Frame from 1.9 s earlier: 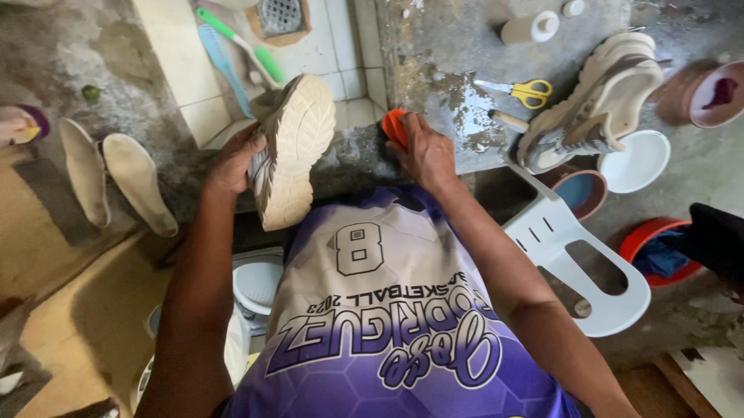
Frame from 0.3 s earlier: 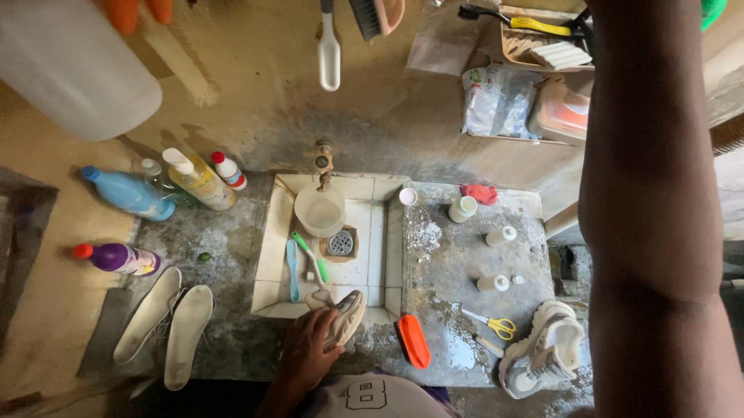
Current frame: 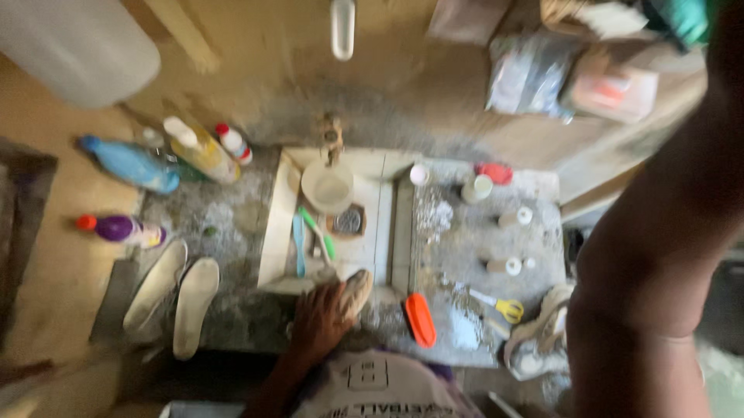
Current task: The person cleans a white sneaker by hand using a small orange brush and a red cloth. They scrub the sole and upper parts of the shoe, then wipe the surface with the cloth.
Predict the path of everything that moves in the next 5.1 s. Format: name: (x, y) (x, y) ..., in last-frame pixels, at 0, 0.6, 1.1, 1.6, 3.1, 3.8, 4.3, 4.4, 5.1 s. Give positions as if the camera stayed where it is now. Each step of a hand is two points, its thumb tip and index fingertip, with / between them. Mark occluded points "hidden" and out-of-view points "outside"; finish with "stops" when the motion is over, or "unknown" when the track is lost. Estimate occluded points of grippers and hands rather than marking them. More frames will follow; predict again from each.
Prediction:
white sneaker with cream sole: (352, 297) (360, 330) (358, 324) (356, 322) (365, 316) (366, 316) (360, 316) stops
small red cloth: hidden (452, 314) (408, 319) (400, 330) (396, 306) (398, 307) stops
left hand: (351, 322)/(341, 281) (378, 309)/(382, 290) (373, 302)/(373, 288) (367, 303)/(370, 286) (380, 301)/(383, 284) stops

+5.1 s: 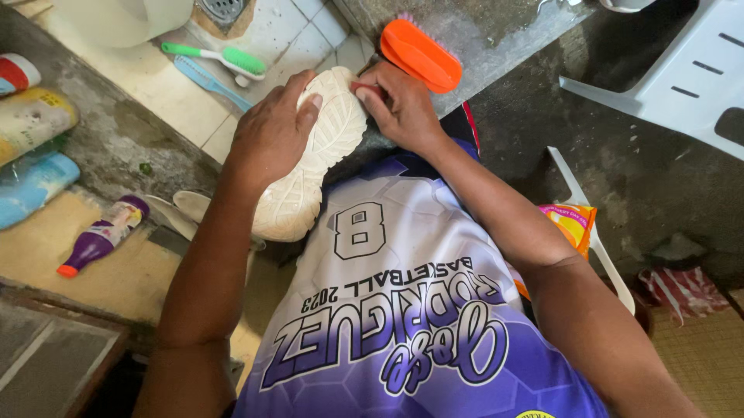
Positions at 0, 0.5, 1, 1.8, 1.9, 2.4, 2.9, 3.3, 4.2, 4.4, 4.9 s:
small red cloth: (364, 87) (356, 90) (354, 83) (366, 79) (359, 86) (352, 87) (352, 81) (355, 84) (356, 91) (345, 83) hidden
right hand: (359, 90)/(361, 86) (354, 91)/(362, 87) (352, 94)/(355, 87) (361, 84)/(363, 79) (356, 89)/(359, 85) (350, 91)/(358, 87) (351, 87)/(354, 82) (353, 90)/(360, 89) (350, 93)/(359, 90) (345, 88)/(350, 83) (333, 96)/(335, 88)

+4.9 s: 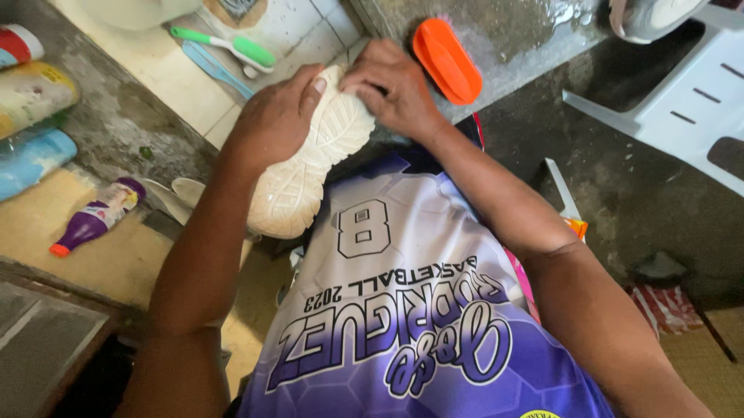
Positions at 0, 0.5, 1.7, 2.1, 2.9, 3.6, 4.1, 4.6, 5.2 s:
white sneaker with cream sole: (312, 151) (316, 149) (320, 132) (321, 130) (304, 119) (310, 131) (313, 135) stops
small red cloth: hidden hidden (374, 72) (349, 71) hidden hidden hidden hidden hidden
wooden-handled pick tool: hidden hidden outside outside hidden hidden (330, 94) (325, 95) (325, 102)
left hand: (316, 79)/(315, 63) (318, 77)/(320, 66) (297, 82)/(295, 57) (304, 83)/(299, 58) (259, 75)/(261, 49) (271, 77)/(284, 56) (281, 76)/(291, 60) (291, 72)/(295, 57) (282, 72)/(290, 59)
right hand: (345, 86)/(346, 79) (343, 90)/(341, 85) (376, 80)/(380, 76) (349, 80)/(357, 77) outside (509, 19)/outside (342, 98)/(327, 86) (338, 102)/(327, 87) (341, 108)/(327, 92)

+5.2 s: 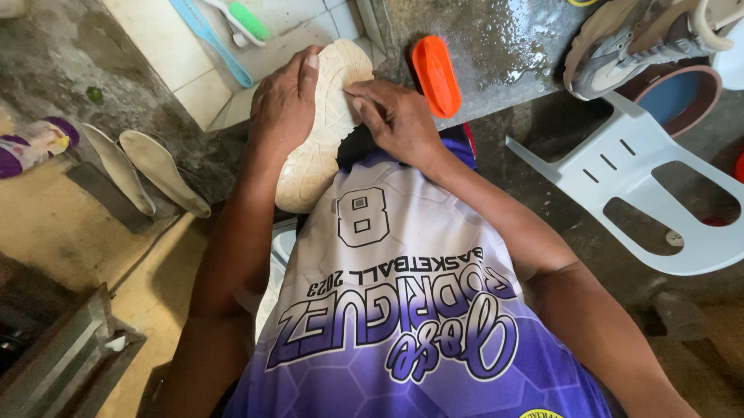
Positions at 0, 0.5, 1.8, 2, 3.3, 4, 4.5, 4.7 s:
wooden-handled pick tool: (355, 94) (352, 93) (356, 88) (358, 77) (351, 70) stops
right hand: (362, 104)/(352, 86) (360, 102)/(350, 85) (360, 96)/(350, 81) (362, 88)/(355, 75) (359, 79)/(347, 61) (362, 78)/(349, 62) stops

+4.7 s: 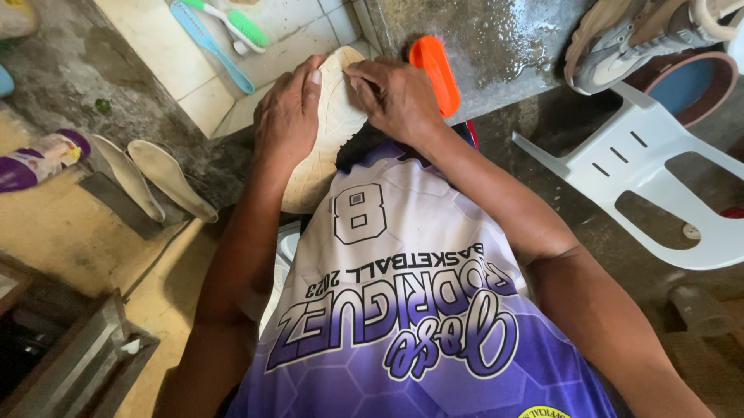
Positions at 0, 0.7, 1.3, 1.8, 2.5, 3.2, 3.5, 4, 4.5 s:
wooden-handled pick tool: (352, 74) (355, 75) (353, 77) (358, 72) (342, 83) (342, 88) (338, 92) (334, 103) (335, 99)
right hand: (362, 83)/(353, 69) (359, 83)/(352, 70) (360, 82)/(349, 69) (363, 84)/(356, 69) (348, 92)/(337, 78) (348, 95)/(340, 82) (340, 100)/(334, 90) (341, 108)/(330, 97) (338, 109)/(331, 99)

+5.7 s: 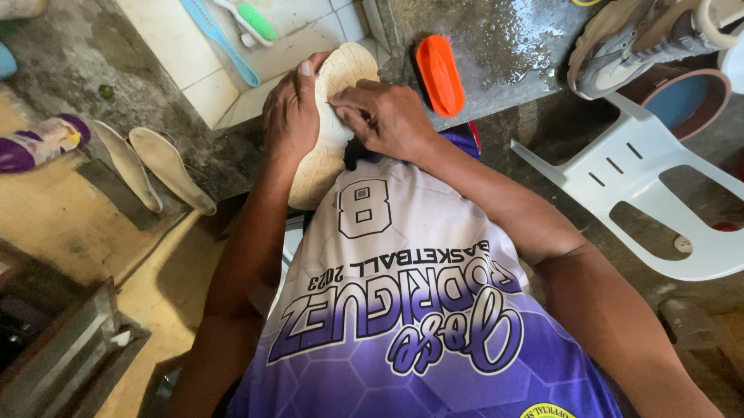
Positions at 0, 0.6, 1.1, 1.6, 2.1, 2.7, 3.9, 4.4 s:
white sneaker with cream sole: (327, 128) (328, 131) (329, 128) (332, 130) (331, 130) (327, 130) (305, 121) (305, 123)
wooden-handled pick tool: (338, 104) (338, 75) (338, 72) (338, 80) (344, 73) (349, 69) (338, 75) (338, 77)
left hand: (306, 65)/(321, 54) (304, 67)/(323, 55) (307, 68)/(326, 55) (308, 67)/(325, 56) (306, 67)/(326, 56) (306, 72)/(319, 57) (298, 169)/(273, 104) (298, 170)/(275, 106)
right hand: (346, 109)/(338, 99) (347, 83)/(336, 69) (347, 83)/(337, 70) (341, 87)/(332, 76) (349, 83)/(337, 69) (358, 75)/(346, 63) (350, 86)/(338, 72) (346, 83)/(338, 76)

